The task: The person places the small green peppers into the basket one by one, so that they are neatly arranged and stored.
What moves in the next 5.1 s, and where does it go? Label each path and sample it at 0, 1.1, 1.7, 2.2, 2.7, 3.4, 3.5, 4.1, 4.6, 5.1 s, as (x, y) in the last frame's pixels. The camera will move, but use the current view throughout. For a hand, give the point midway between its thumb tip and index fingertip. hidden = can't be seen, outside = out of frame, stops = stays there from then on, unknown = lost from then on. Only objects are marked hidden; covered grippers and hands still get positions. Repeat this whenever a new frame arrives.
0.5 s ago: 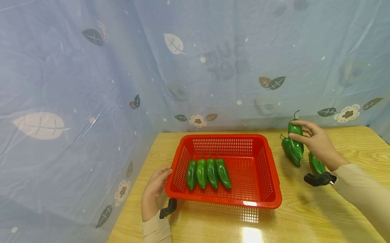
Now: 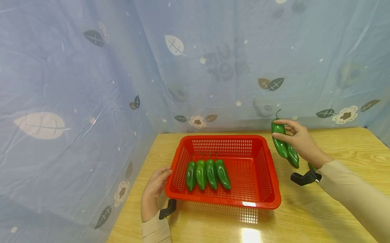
green pepper: (279, 139) (247, 144) (235, 155) (232, 163) (231, 170) (231, 173) stops
right hand: (276, 128) (241, 135) (228, 147) (225, 157) (224, 163) (227, 166) (227, 166) (228, 165) (227, 164) (228, 152)

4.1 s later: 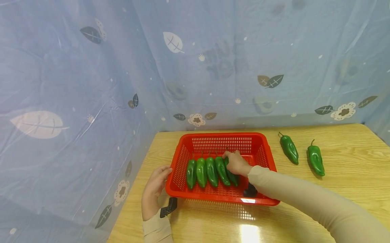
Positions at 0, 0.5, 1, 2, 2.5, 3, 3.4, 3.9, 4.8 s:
right hand: (228, 163) (227, 161) (228, 150) (250, 125) (270, 125) (297, 131) (312, 141) (315, 146) (310, 150)

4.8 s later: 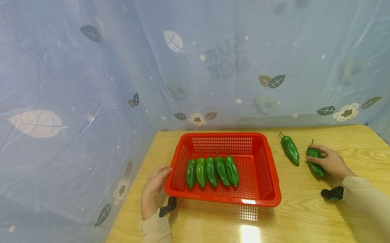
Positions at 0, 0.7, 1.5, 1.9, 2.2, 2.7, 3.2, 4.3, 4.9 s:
green pepper: (315, 163) (308, 155) (290, 138) (275, 137) (263, 140) (246, 149) (242, 156) (242, 166) (243, 170)
right hand: (311, 151) (304, 143) (286, 126) (270, 124) (256, 128) (240, 139) (236, 147) (235, 158) (238, 161)

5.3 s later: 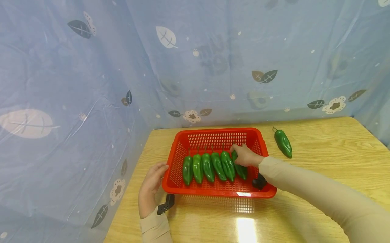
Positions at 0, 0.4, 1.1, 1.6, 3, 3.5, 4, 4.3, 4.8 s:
right hand: (234, 158) (234, 161) (234, 160) (234, 158) (248, 122) (274, 118) (281, 129) (280, 134) (277, 136)

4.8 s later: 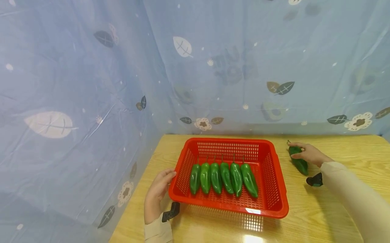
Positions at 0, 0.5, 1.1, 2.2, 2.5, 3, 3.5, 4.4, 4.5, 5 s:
green pepper: (299, 161) (298, 160) (295, 150) (270, 141) (261, 146) (253, 156) (254, 168) (257, 180) stops
right hand: (291, 151) (293, 151) (293, 140) (267, 130) (257, 135) (249, 146) (250, 156) (253, 166) stops

